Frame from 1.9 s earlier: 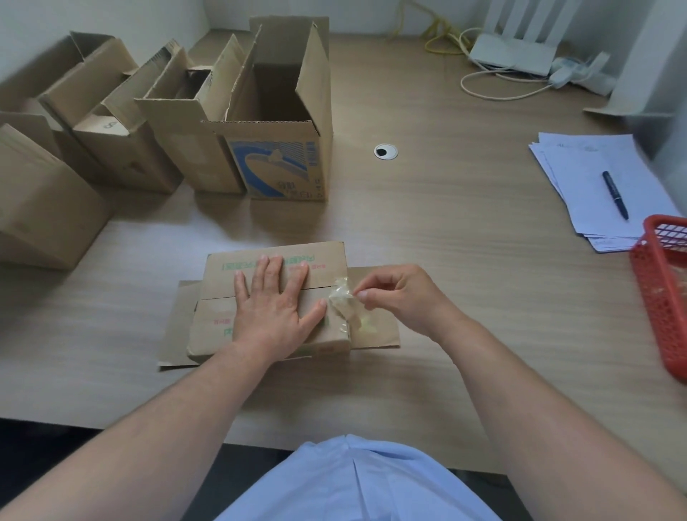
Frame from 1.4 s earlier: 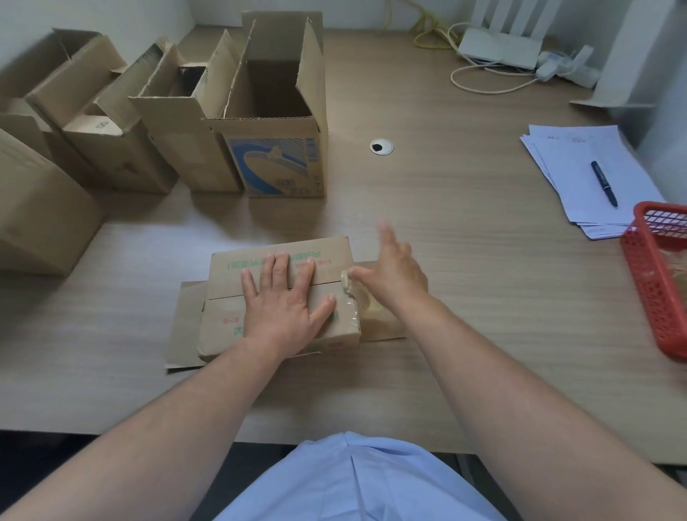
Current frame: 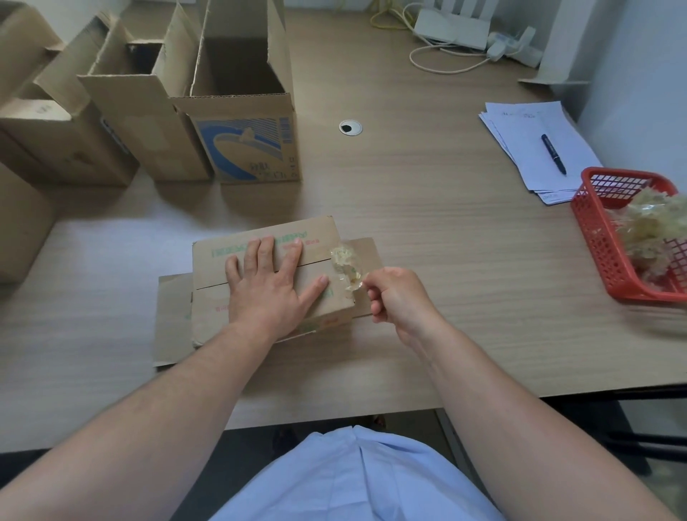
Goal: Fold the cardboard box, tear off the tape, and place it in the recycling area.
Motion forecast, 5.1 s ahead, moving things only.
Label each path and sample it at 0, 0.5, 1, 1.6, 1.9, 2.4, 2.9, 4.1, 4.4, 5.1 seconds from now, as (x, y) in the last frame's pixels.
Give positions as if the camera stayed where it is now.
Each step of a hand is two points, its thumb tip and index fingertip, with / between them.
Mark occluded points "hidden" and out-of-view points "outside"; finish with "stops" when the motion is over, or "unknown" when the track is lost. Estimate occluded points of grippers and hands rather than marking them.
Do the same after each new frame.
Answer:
cardboard box with red and green print: (273, 284) (271, 283) (270, 282) (269, 282) (268, 283) (287, 283) (417, 271) (484, 256) (481, 257) (446, 256)
crumpled piece of yellowish tape: (347, 267) (355, 259) (342, 257) (346, 249) (341, 250) (428, 228) (565, 199) outside outside outside
left hand: (322, 275)/(295, 237) (321, 274)/(295, 237) (323, 273)/(297, 237) (322, 272)/(296, 237) (323, 272)/(297, 239) (345, 274)/(318, 240) (475, 269)/(436, 234) (540, 253)/(497, 219) (522, 258)/(495, 220) (425, 271)/(384, 226)
right hand: (364, 282)/(366, 285) (378, 215)/(389, 232) (339, 271)/(344, 262) (353, 235)/(354, 238) (340, 245)/(346, 246) (446, 222)/(451, 218) (587, 206)/(601, 204) outside outside (485, 248)/(501, 229)

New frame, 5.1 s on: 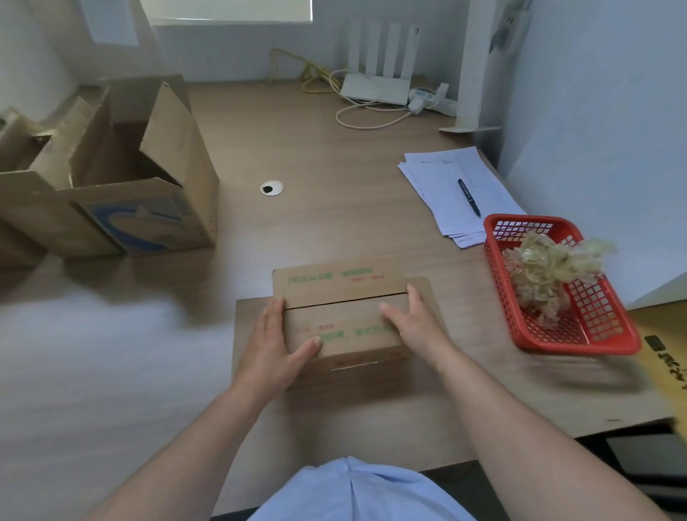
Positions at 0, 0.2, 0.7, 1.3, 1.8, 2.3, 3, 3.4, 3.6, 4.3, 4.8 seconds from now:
cardboard box with red and green print: (341, 317) (317, 323) (317, 323) (319, 319) (324, 321) (325, 338) (325, 323) (329, 319) (329, 318) stops
left hand: (316, 336)/(277, 292) (292, 343)/(249, 300) (287, 353)/(249, 302) (253, 298)/(264, 319) (275, 366)/(268, 308) (308, 419)/(251, 319) (325, 337)/(256, 291) (246, 341)/(258, 330) (235, 338)/(252, 331) (225, 270)/(286, 307) (213, 263)/(270, 276)
right hand: (378, 306)/(403, 283) (361, 324)/(381, 291) (369, 263)/(374, 279) (371, 255)/(375, 264) (378, 253)/(383, 267) (375, 253)/(376, 265) (358, 310)/(379, 292) (418, 289)/(410, 293) (418, 286)/(409, 291) (404, 245)/(374, 282) (410, 251)/(383, 261)

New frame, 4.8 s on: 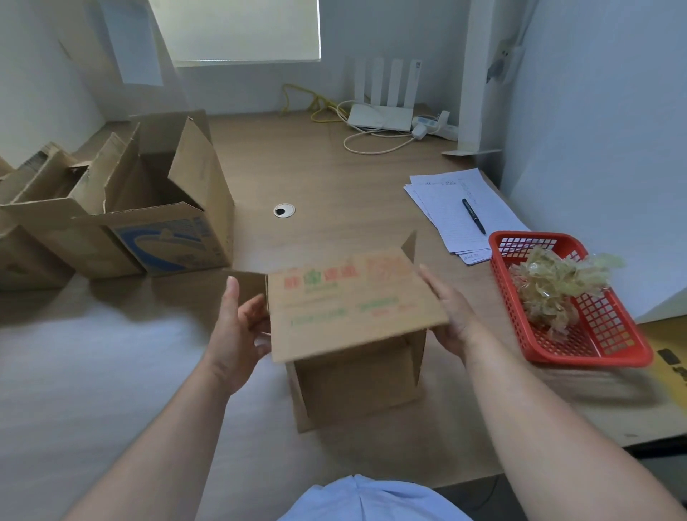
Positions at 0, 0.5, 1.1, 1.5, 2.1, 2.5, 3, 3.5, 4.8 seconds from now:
cardboard box with red and green print: (346, 328) (334, 341) (317, 366) (322, 375) (324, 379) (323, 369) (355, 406) (540, 476) outside
left hand: (234, 278)/(285, 292) (279, 316)/(286, 313) (235, 362)/(228, 354) (272, 380)/(252, 353) (274, 380)/(253, 357) (261, 388)/(211, 363) (279, 415)/(241, 379) outside/(468, 434) outside
right hand: (418, 266)/(392, 276) (388, 291)/(370, 282) (346, 371)/(353, 335) (337, 369)/(349, 334) (306, 366)/(318, 326) (390, 367)/(421, 347) (439, 438)/(478, 439) outside outside

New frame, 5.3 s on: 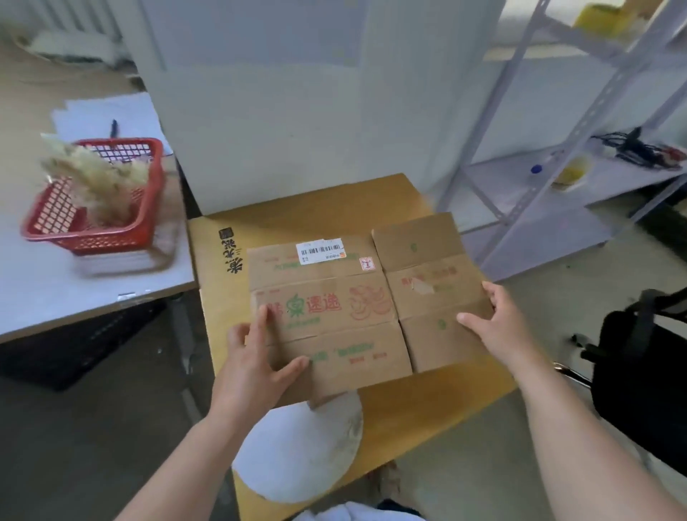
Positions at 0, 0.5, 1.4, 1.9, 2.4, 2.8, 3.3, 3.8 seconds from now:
cardboard box with red and green print: (365, 308) (361, 319) (359, 316) (369, 305) (377, 302) (377, 302) hidden hidden
left hand: (306, 354)/(267, 304) (324, 363)/(282, 327) (356, 338)/(318, 310) (337, 318)/(309, 285) (192, 375)/(148, 340) outside outside outside
right hand: (456, 311)/(480, 280) (442, 307)/(456, 283) (382, 322)/(378, 288) (351, 309)/(347, 276) (209, 357)/(213, 344) outside/(14, 442) outside outside

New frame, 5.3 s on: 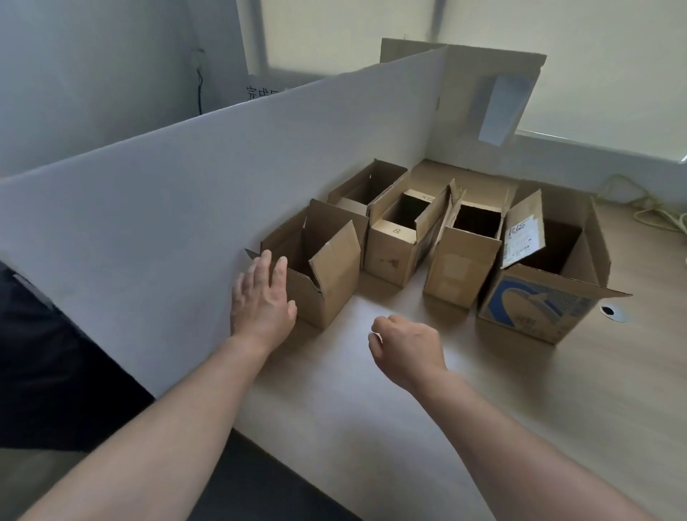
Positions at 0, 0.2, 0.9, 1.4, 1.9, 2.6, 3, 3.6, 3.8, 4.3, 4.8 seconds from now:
small plain cardboard box with shipping label: (311, 266) (313, 265) (331, 311) (455, 357) (539, 378) (558, 372) (550, 365) (544, 374) (536, 380) (533, 376) (490, 344)
left hand: (290, 295)/(277, 252) (268, 278)/(272, 251) (406, 307)/(399, 303) (448, 286)/(438, 275) (515, 315)/(519, 340) (536, 330)/(549, 369) (531, 309)/(545, 335) (524, 344)/(548, 339) (501, 354)/(524, 342) (512, 344)/(524, 335) (577, 330)/(555, 304)
right hand: (375, 329)/(380, 333) (378, 317)/(383, 322) (404, 301)/(399, 321) (550, 323)/(550, 341) (682, 371)/(681, 392) (684, 370)/(646, 390) outside/(645, 367) outside/(647, 391) (657, 377)/(625, 404) (645, 382)/(614, 389) (579, 406)/(572, 405)

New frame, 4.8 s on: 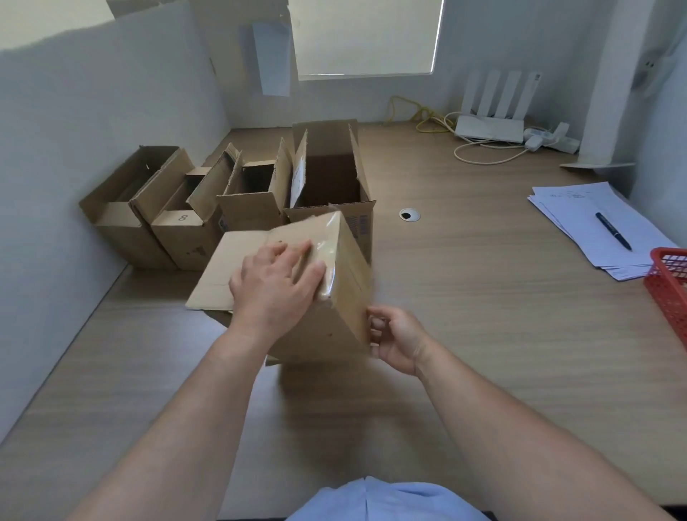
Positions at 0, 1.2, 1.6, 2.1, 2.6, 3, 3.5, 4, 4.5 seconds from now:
small plain cardboard box with shipping label: (301, 290) (328, 326) (328, 327) (327, 325) (326, 323) (326, 324) (327, 318) (327, 317) (325, 308)
left hand: (314, 253)/(305, 235) (364, 297)/(356, 269) (365, 297)/(357, 268) (364, 297)/(355, 268) (364, 295)/(356, 267) (362, 303)/(356, 269) (369, 347)/(365, 277) (366, 345)/(366, 276) (367, 310)/(357, 256)
right hand: (367, 310)/(358, 313) (377, 250)/(388, 257) (382, 264)/(369, 261) (374, 266)/(375, 266) (392, 264)/(393, 268) (394, 261)/(394, 263) (405, 252)/(403, 256) (414, 262)/(417, 237) (383, 320)/(403, 307)

